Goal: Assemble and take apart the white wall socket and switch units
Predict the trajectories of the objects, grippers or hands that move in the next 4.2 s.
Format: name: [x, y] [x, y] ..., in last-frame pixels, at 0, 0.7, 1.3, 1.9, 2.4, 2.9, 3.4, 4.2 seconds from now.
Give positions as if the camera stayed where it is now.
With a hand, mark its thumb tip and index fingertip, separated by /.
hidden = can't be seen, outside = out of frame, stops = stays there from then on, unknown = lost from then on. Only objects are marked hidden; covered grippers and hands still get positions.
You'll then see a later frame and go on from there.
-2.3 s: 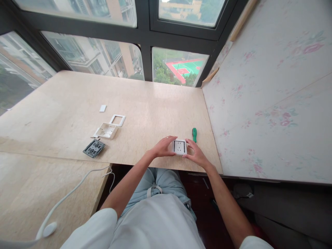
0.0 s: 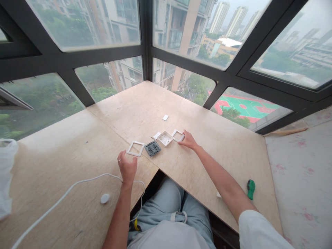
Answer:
white wall socket unit: [219, 196] [219, 196] [219, 196] [219, 196] [226, 190] stops
white square cover frame: [178, 136] [216, 165] [242, 196] [236, 192] [235, 192] stops
left hand: [133, 156]/[126, 149] [192, 174]/[191, 162] [232, 203]/[238, 183] [228, 199]/[232, 179] [227, 199]/[230, 178] [227, 199]/[228, 179] [227, 198]/[229, 180] [229, 203]/[226, 178]
right hand: [178, 143]/[181, 130] [221, 176]/[226, 157] [247, 211]/[253, 190] [238, 205]/[243, 183] [237, 206]/[242, 183] [236, 205]/[240, 183] [234, 203]/[238, 183] [233, 205]/[233, 187]

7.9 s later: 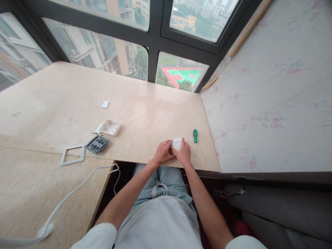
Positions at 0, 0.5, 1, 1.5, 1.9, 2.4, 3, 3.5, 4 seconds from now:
right hand: [171, 147]/[182, 138] [171, 146]/[182, 138] [176, 154]/[181, 137] [179, 155]/[177, 141] [179, 156]/[177, 140] [179, 156]/[177, 140] [180, 157]/[178, 142] [181, 157]/[177, 145] [182, 157]/[178, 147]

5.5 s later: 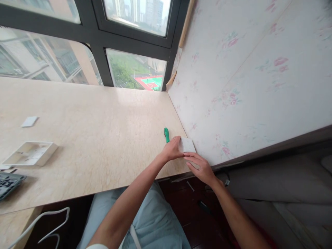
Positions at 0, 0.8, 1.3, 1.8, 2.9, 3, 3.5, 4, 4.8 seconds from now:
white plastic back box: [31, 154] [31, 154] [31, 154] [31, 154] [134, 152] [136, 153] stops
dark grey switch mechanism plate: [9, 184] [9, 184] [9, 184] [9, 184] [9, 184] [9, 184] [9, 184] [6, 191] [18, 185]
left hand: [186, 154]/[182, 141] [180, 154]/[178, 137] [116, 171]/[118, 161] [100, 175]/[103, 171] [102, 171]/[105, 167] [102, 172]/[105, 168] [78, 174]/[82, 169] [13, 198]/outside [20, 197]/outside
right hand: [188, 163]/[182, 159] [186, 158]/[183, 157] [160, 157]/[160, 161] [39, 173]/[41, 150] [139, 160]/[137, 142] [140, 161]/[138, 143] [141, 161]/[141, 143] [145, 152]/[146, 141] [145, 151]/[147, 141]

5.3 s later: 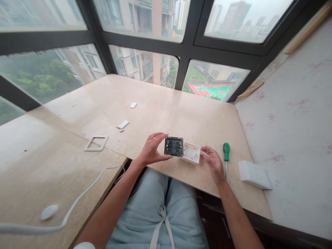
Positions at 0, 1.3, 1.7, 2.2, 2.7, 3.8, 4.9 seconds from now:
dark grey switch mechanism plate: [174, 147] [191, 151] [191, 153] [191, 153] [191, 155] stops
left hand: [171, 155]/[168, 134] [190, 160]/[189, 142] [189, 162]/[187, 142] [189, 162]/[187, 143] [190, 165]/[187, 143] [189, 165]/[188, 143] [141, 136]/[140, 134]
right hand: [205, 155]/[205, 146] [195, 161]/[200, 145] [194, 163]/[199, 145] [194, 163]/[198, 146] [193, 165]/[196, 148] [197, 161]/[199, 146] [206, 153]/[204, 151]

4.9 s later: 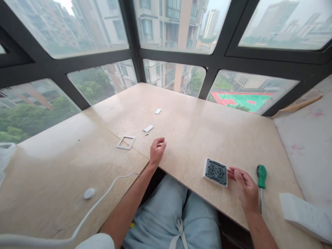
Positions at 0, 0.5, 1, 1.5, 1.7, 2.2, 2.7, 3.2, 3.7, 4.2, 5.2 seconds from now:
small metal screw: [147, 134] [147, 136] [147, 138] [147, 140] [154, 136] [203, 156] [212, 163] [213, 167] [212, 165] hidden hidden
left hand: [166, 142]/[164, 139] [148, 134]/[143, 128] [146, 137]/[147, 137] [146, 140]/[145, 140] [152, 139]/[153, 139] [200, 155]/[204, 157] [211, 163]/[214, 164] [211, 164]/[214, 167] [210, 166]/[214, 166] [210, 168]/[212, 165] [198, 165]/[199, 159]
right hand: [235, 171]/[231, 169] [232, 172]/[228, 170] [231, 172]/[227, 171] [231, 173]/[227, 171] [231, 173]/[227, 170] [233, 173]/[230, 167] [218, 182]/[225, 163] [218, 181]/[221, 165] [218, 181]/[221, 164] [218, 181]/[222, 165] [220, 180]/[225, 164]

